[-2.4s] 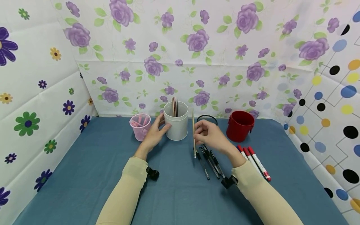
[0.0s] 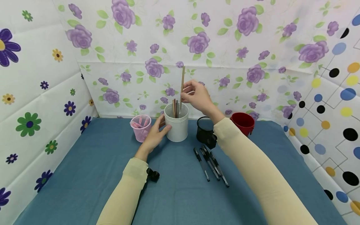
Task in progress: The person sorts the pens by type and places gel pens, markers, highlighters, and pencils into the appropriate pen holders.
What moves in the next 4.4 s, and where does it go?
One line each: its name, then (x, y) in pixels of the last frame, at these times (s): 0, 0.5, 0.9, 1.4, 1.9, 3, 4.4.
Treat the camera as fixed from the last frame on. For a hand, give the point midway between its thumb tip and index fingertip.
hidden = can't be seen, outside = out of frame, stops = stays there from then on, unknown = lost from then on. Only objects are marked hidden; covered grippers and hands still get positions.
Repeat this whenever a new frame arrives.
tan wooden pencil: (182, 91) (179, 96) (178, 98) (176, 101) (175, 109) stops
right hand: (179, 92) (176, 96) (175, 98) (175, 102) (176, 102) (200, 108) (231, 130)

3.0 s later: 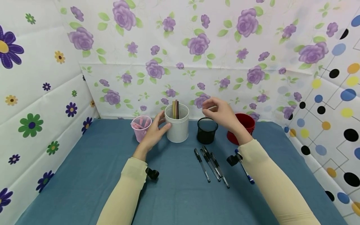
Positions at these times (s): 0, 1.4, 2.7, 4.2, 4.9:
left hand: (166, 116) (182, 114) (198, 127) stops
right hand: (200, 109) (231, 131) (230, 137) (205, 158) (200, 161)

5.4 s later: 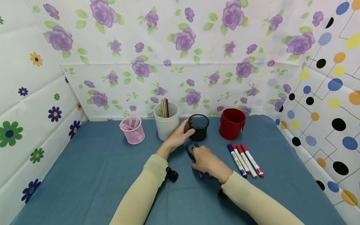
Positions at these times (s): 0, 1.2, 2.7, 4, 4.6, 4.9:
black gel pen: (193, 162) (210, 130) (200, 111) (200, 122) stops
right hand: (190, 162) (207, 132) (197, 111) (200, 116) (200, 144) (198, 154)

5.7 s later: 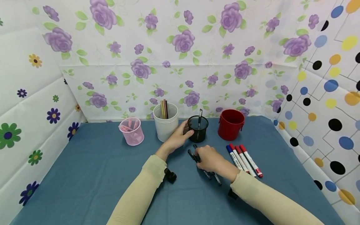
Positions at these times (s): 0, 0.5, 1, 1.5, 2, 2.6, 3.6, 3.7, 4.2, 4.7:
black gel pen: (199, 164) (202, 159) (210, 148) (216, 122) (212, 105) (201, 109) (195, 121) stops
right hand: (193, 159) (196, 155) (206, 144) (212, 122) (209, 105) (198, 108) (196, 115) (196, 115) (200, 118) (203, 133)

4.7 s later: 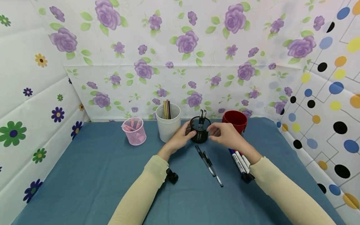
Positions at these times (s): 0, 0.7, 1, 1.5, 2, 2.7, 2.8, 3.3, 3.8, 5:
black gel pen: (205, 161) (205, 161) (205, 161) (203, 162) (202, 162) (211, 146) (213, 142) (218, 117) (209, 109) (196, 124)
right hand: (205, 134) (201, 153) (199, 156) (197, 159) (197, 159) (208, 144) (210, 140) (215, 118) (207, 110) (199, 117)

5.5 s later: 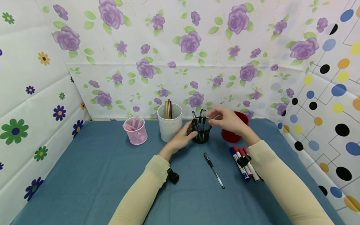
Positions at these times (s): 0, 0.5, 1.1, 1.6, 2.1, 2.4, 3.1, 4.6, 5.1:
black gel pen: (214, 170) (214, 170) (214, 170) (214, 170) (214, 170) (214, 167) (217, 142) (207, 110) (202, 116)
right hand: (205, 120) (210, 134) (209, 154) (207, 161) (205, 163) (206, 160) (213, 139) (204, 107) (199, 113)

